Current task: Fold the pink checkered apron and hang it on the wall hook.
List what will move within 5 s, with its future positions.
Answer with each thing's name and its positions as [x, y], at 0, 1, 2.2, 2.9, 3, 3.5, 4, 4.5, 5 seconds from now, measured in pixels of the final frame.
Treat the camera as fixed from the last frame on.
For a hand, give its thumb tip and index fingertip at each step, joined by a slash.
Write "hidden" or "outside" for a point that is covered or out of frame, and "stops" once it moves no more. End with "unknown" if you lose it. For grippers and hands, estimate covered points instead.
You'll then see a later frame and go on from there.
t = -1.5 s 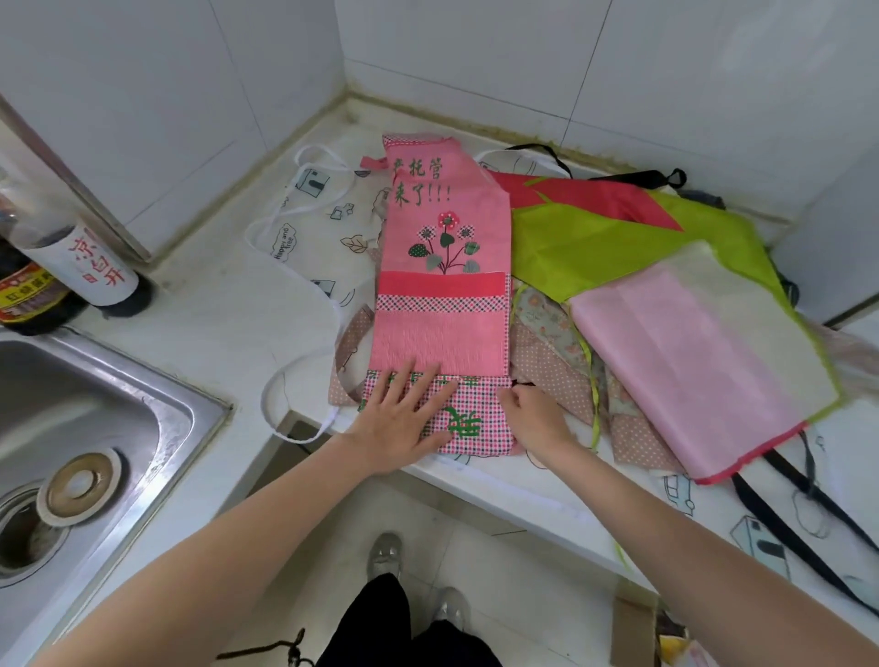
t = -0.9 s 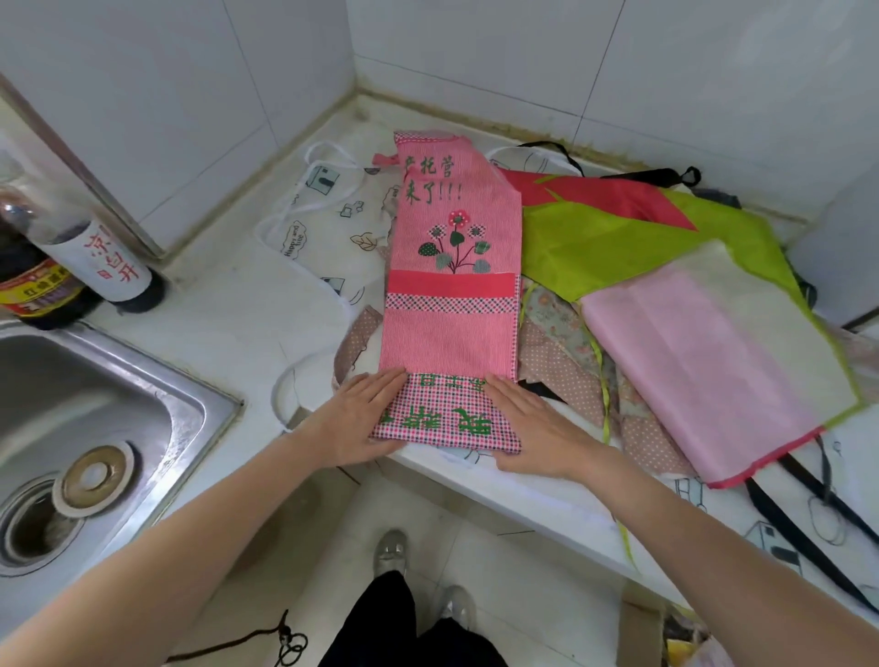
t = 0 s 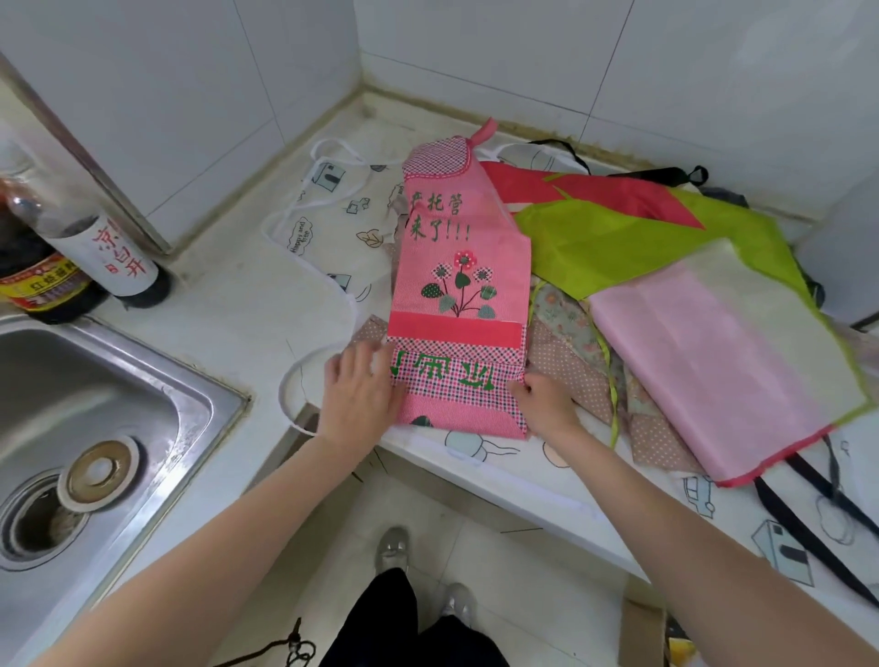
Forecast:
pink checkered apron: [460, 296] [457, 288] [454, 294] [444, 342] [445, 339] [445, 340] [449, 337] [452, 330] [455, 322]
left hand: [398, 379]/[386, 354] [382, 359]/[381, 350] [406, 374]/[414, 344] [400, 362]/[374, 337] [391, 326]/[373, 314] [410, 329]/[414, 323] [410, 269]/[412, 273] [423, 234]/[417, 243] [416, 294]/[414, 302]
right hand: [508, 377]/[510, 402] [507, 357]/[502, 366] [506, 380]/[498, 360] [501, 365]/[522, 383] [501, 345]/[532, 359] [472, 298]/[479, 310] [463, 257]/[468, 272] [501, 246]/[502, 253] [407, 363]/[416, 319]

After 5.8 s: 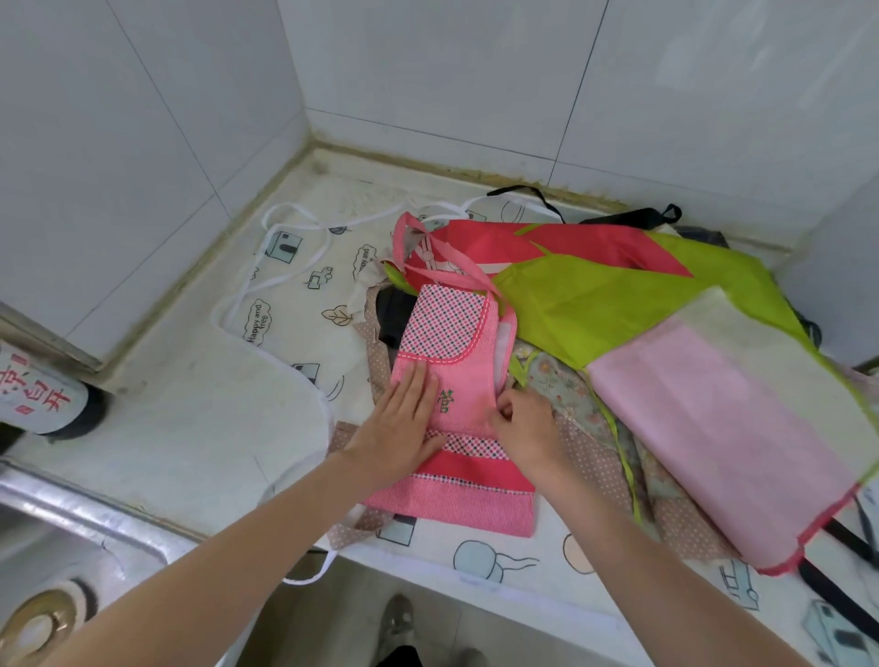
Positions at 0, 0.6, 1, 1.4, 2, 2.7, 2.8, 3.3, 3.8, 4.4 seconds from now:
pink checkered apron: [457, 419] [454, 419] [466, 444] [470, 462] [474, 446] [486, 439] [491, 438] [515, 428] [502, 308] [556, 90]
left hand: [445, 424]/[415, 400] [412, 516]/[421, 434] [410, 453]/[395, 429] [416, 453]/[400, 419] [441, 441]/[448, 418] [474, 415]/[464, 404] [485, 417]/[474, 400] [505, 416]/[499, 407] [510, 297]/[512, 281] [556, 68]/[572, 49]
right hand: [488, 414]/[493, 420] [476, 527]/[449, 443] [492, 468]/[488, 465] [504, 453]/[507, 430] [511, 460]/[520, 468] [469, 393]/[461, 359] [478, 375]/[470, 342] [531, 185]/[518, 155] [682, 228]/[660, 189] [679, 279]/[654, 279]

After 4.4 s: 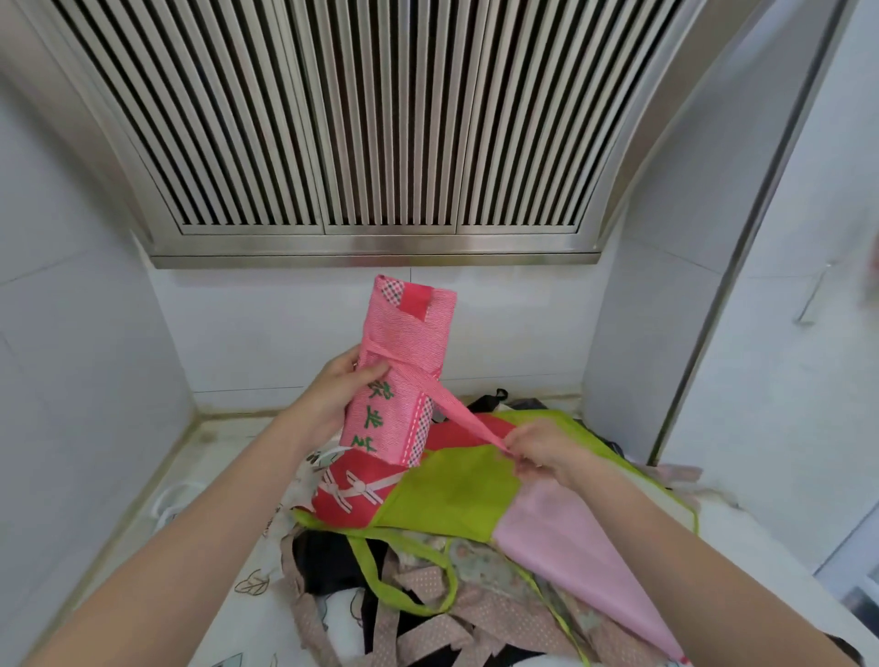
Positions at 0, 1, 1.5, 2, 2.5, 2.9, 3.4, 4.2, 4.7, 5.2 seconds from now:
pink checkered apron: [400, 371] [434, 455] [478, 439] [583, 411] outside outside outside outside outside outside
left hand: [396, 369]/[402, 355] [440, 433]/[445, 438] [480, 405]/[465, 412] [585, 354]/[577, 356] [877, 290]/[844, 267] outside outside outside outside outside
right hand: [514, 452]/[499, 458] [449, 378]/[453, 376] [487, 375]/[500, 405] [595, 327]/[609, 368] outside outside outside outside outside outside

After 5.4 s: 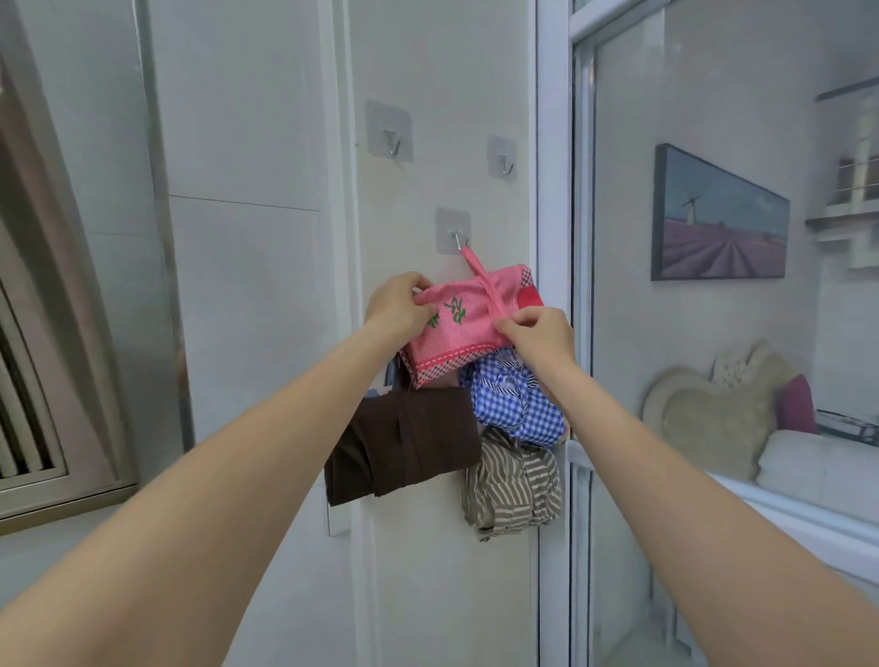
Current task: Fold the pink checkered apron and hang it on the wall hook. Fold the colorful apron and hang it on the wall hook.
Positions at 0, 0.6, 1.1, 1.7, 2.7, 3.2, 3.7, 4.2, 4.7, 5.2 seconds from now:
pink checkered apron: [467, 323] [479, 328] [468, 331] [469, 332] [463, 327] [486, 326] hidden hidden hidden hidden
left hand: [433, 300]/[432, 288] [460, 295]/[451, 295] [453, 293]/[444, 289] [468, 352]/[461, 295] [461, 360]/[449, 297] [402, 388]/[417, 331] outside outside outside unknown
right hand: [495, 319]/[497, 328] [483, 349]/[488, 361] [495, 308]/[490, 285] [487, 293]/[485, 291] [499, 341]/[497, 305] [412, 333]/[402, 310] outside outside outside outside

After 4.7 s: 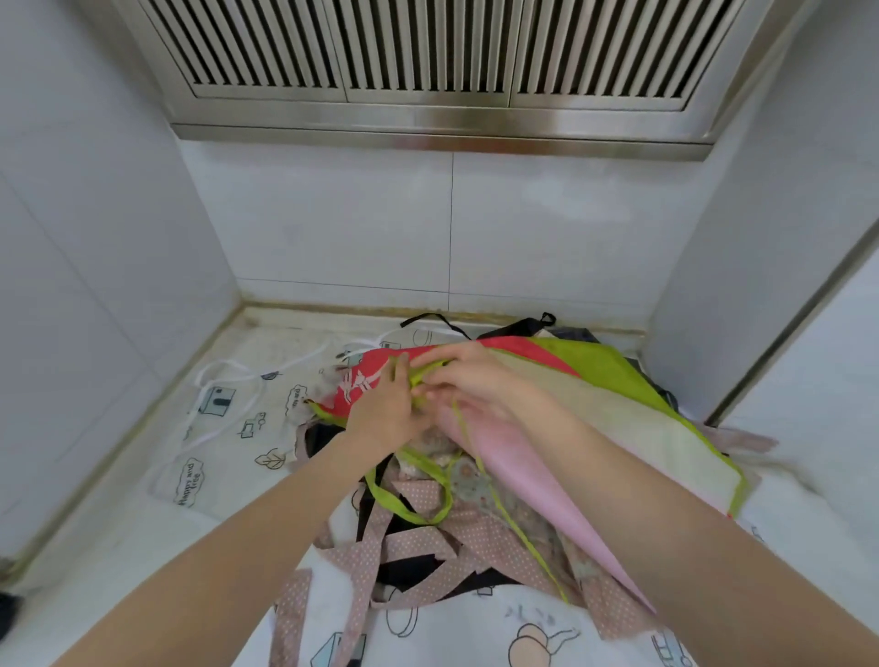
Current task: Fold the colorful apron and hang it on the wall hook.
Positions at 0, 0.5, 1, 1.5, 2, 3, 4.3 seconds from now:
green, red and pale pink apron: [536, 419] [614, 281] [875, 286] [414, 364] [419, 453] [422, 517] [439, 463]
left hand: [438, 405]/[406, 353] [341, 89]/[355, 113] unknown
right hand: [428, 384]/[413, 373] outside unknown

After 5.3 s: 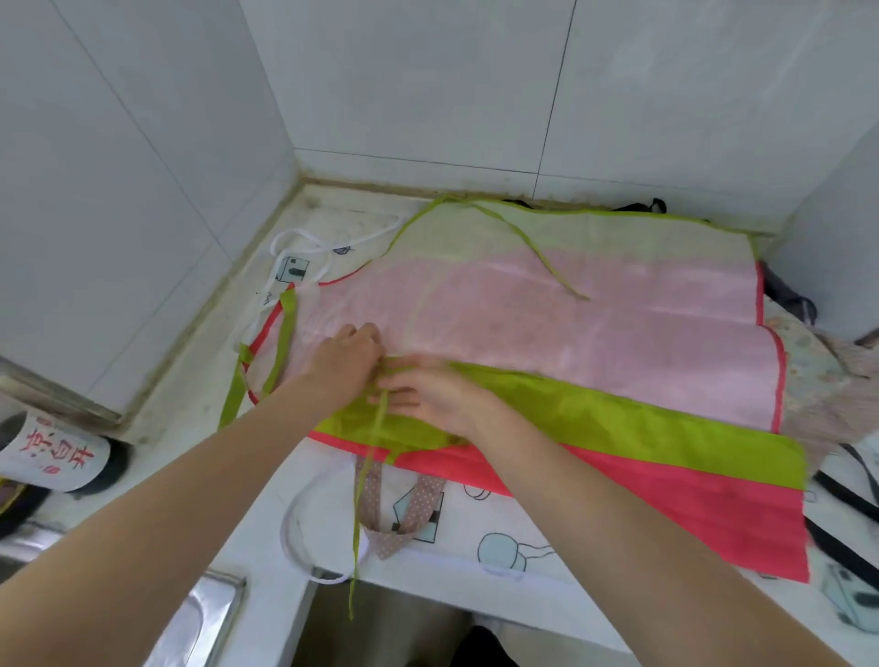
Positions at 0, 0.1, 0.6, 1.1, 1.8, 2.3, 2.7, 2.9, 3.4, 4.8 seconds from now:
green, red and pale pink apron: [522, 378] [522, 365] [531, 366] [509, 354] [517, 346] [522, 347] [508, 375] [496, 383] [496, 384] [499, 373]
left hand: [374, 355]/[380, 347] [368, 336]/[364, 332] [423, 318]/[430, 311] [470, 281]/[489, 231] [497, 269]/[497, 237] [515, 280]/[524, 284] [375, 196]/[390, 191] [343, 239]/[339, 243] [419, 277]/[425, 259] [442, 314]/[453, 301]
right hand: [377, 385]/[373, 364] [416, 341]/[419, 326] [594, 361]/[587, 368] [520, 281]/[520, 283] [563, 245]/[573, 201] [593, 230]/[575, 215] [568, 296]/[529, 271] [535, 375]/[526, 354] [522, 336]/[510, 325] [496, 326]/[508, 326]

